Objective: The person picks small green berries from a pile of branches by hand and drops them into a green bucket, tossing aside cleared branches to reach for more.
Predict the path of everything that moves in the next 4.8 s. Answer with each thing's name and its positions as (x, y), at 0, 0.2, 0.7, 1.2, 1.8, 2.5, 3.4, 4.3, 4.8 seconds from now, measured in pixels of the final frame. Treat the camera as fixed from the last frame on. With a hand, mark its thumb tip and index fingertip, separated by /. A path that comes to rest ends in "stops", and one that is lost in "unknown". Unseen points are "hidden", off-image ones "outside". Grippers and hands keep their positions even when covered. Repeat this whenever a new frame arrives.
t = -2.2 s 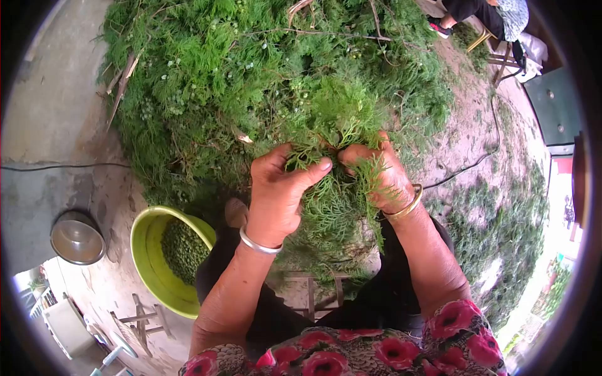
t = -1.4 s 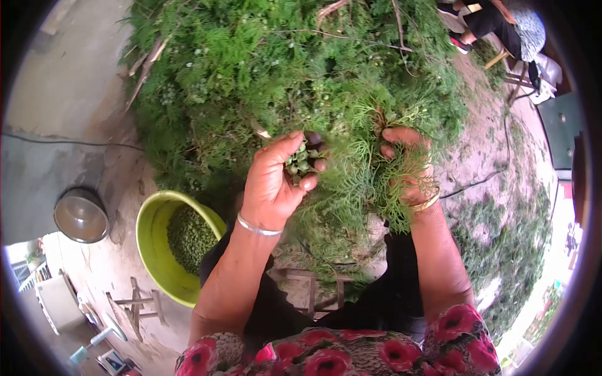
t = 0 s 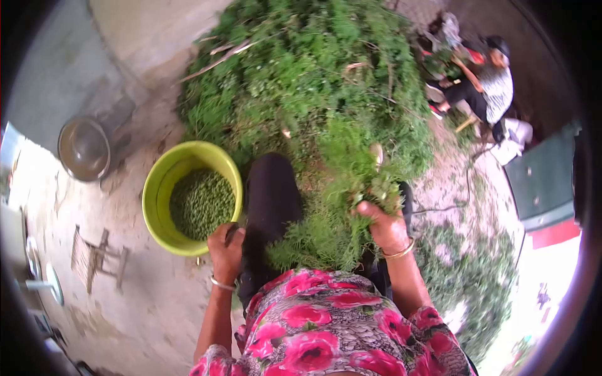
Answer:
large leafy cypress branch: (340, 197) (368, 199) (393, 214) (366, 208) (360, 208) (359, 208) (358, 211) (350, 209) (354, 205)
handful of green berries: hidden hidden hidden hidden (353, 229) (337, 231) hidden (198, 205) hidden
left hand: (240, 232)/(237, 228) (305, 226)/(305, 213) (375, 239)/(366, 239) (355, 234)/(359, 227) (351, 233)/(352, 224) (326, 226)/(333, 227) (349, 241)/(349, 231) (194, 202)/(194, 195) (304, 210)/(307, 197)
right hand: (358, 207)/(368, 181) (371, 220)/(376, 198) (370, 246)/(373, 230) (353, 234)/(354, 226) (354, 238)/(353, 232) (353, 237)/(352, 231) (349, 242)/(351, 233) (362, 230)/(361, 221) (363, 228)/(359, 218)

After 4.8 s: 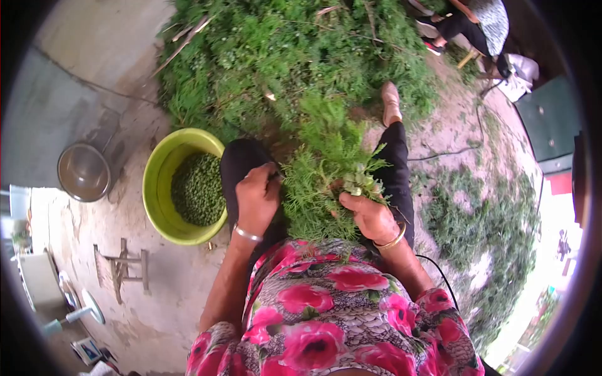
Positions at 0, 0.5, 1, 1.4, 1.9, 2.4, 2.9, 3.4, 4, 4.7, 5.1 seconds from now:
large leafy cypress branch: (329, 169) (331, 172) (319, 172) (321, 173) (321, 176) (328, 179) stops
handful of green berries: hidden hidden hidden hidden hidden (316, 213) (311, 212) hidden hidden (297, 216) (299, 217)
left hand: (280, 181)/(280, 167) (340, 204)/(325, 180) (320, 198)/(313, 186) (330, 213)/(317, 198) (331, 214)/(326, 211) (310, 194)/(317, 200) (309, 199)/(313, 199) (323, 207)/(322, 193) (330, 216)/(322, 201) (300, 195)/(311, 197) (326, 210)/(323, 209)
right hand: (344, 197)/(338, 184) (330, 216)/(321, 196) (329, 194)/(328, 193) (334, 196)/(330, 200) (342, 210)/(335, 210) (343, 206)/(338, 211) (353, 205)/(349, 199) (341, 205)/(338, 208) (336, 208)/(333, 211) (338, 206)/(341, 211) (336, 211)/(337, 214)

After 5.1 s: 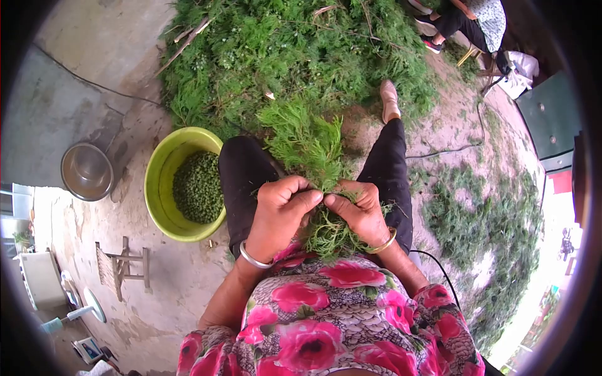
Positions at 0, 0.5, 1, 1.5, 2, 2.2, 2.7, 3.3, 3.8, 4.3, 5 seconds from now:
large leafy cypress branch: (320, 169) (323, 170) (321, 172) (323, 169) (319, 172) (322, 169) (306, 172) (356, 154) (372, 149) (360, 122) (302, 89)
handful of green berries: (289, 203) (291, 203) (290, 198) (290, 195) (290, 191) (278, 187) (216, 190) hidden hidden hidden hidden
left hand: (317, 197)/(314, 197) (292, 183)/(297, 186) (301, 198)/(303, 194) (325, 195)/(316, 187) (283, 171)/(294, 169) (253, 155)/(289, 158) (200, 168)/(220, 161) (287, 183)/(280, 157) (307, 159)/(299, 142) (298, 168)/(297, 161) (282, 164)/(281, 157)
right hand: (327, 199)/(329, 202) (338, 184)/(335, 174) (347, 186)/(346, 180) (335, 191)/(333, 185) (344, 176)/(348, 170) (345, 170)/(342, 154) (337, 165)/(328, 162) (430, 128)/(416, 107) (439, 105)/(428, 86) (450, 140)/(448, 128) (322, 184)/(332, 184)

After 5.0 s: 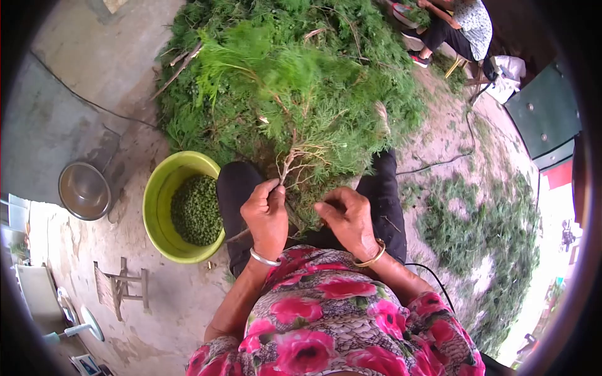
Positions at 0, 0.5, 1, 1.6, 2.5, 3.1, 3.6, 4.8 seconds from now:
large leafy cypress branch: (296, 118) (299, 124) (297, 128) (280, 143) (276, 146) (277, 139) (282, 144) (264, 142)
left hand: (279, 189)/(278, 182) (277, 199)/(277, 193) (274, 206)/(273, 201) (264, 206)/(265, 204) (263, 204)/(263, 202) (265, 207)/(265, 205) (266, 208)/(268, 206) (261, 208)/(262, 206)
right hand: (317, 206)/(327, 206) (342, 176)/(353, 164) (336, 181)/(344, 176) (308, 225)/(316, 232) (339, 215)/(329, 207) (318, 177)/(317, 163) (318, 205)/(316, 198) (315, 155)/(304, 131)

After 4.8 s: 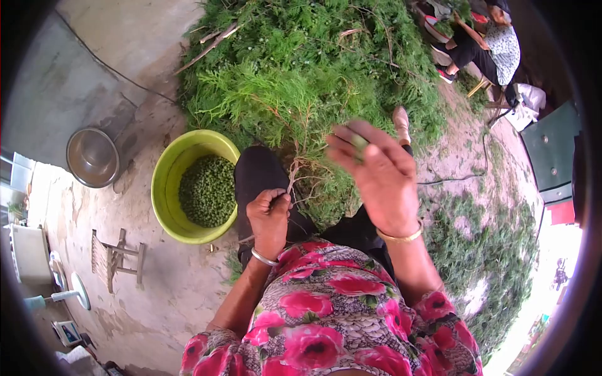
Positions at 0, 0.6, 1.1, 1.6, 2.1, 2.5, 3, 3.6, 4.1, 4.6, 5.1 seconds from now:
large leafy cypress branch: (299, 130) (278, 91) (253, 112) hidden hidden hidden hidden hidden hidden hidden hidden
small cypress sprig with berries: hidden hidden hidden hidden hidden hidden (308, 129) (309, 123) (356, 82) (367, 84) (368, 75)
left hand: (286, 196)/(287, 195) (261, 173)/(264, 171) (274, 176)/(277, 172) (267, 191)/(268, 193) (271, 170)/(271, 168) (314, 147)/(308, 141) (313, 136)/(305, 130) (316, 130)/(315, 132) (340, 75)/(344, 77) (357, 70)/(363, 69) (334, 58)/(336, 60)
right hand: (365, 149)/(355, 124) (307, 215)/(316, 209) (296, 197)/(304, 196) (550, 235)/(544, 229) (462, 164)/(456, 163) (380, 104)/(376, 106) (359, 103)/(359, 106) (363, 99)/(362, 101) (371, 94)/(366, 92) (361, 98)/(358, 99) (363, 71)/(356, 79)

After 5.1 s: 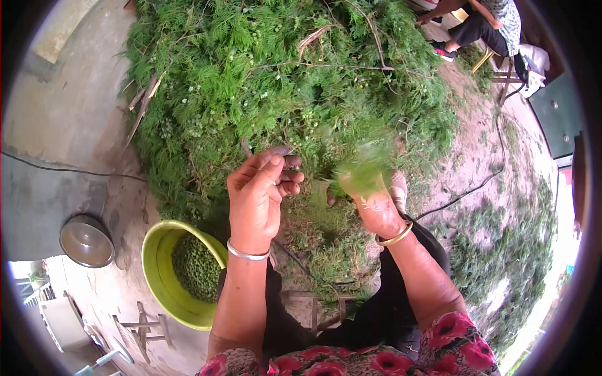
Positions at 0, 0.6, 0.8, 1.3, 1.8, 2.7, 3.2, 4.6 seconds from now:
small cypress sprig with berries: (356, 169) (364, 165) (357, 165) (343, 169) (344, 174) (362, 178) (364, 180) (346, 190)
left hand: (279, 161)/(288, 152) (297, 160)/(298, 152) (298, 165)/(300, 163) (292, 176)/(290, 176) (261, 158)/(269, 162) (303, 190)/(305, 154) (271, 170)/(277, 164) (287, 168)/(298, 182)
right hand: (344, 168)/(333, 175) (342, 177)/(342, 190) (339, 186)/(342, 200) (330, 196)/(347, 215) (325, 206)/(347, 219) (320, 191)/(319, 181) (328, 204)/(327, 193) (315, 224)/(309, 206)

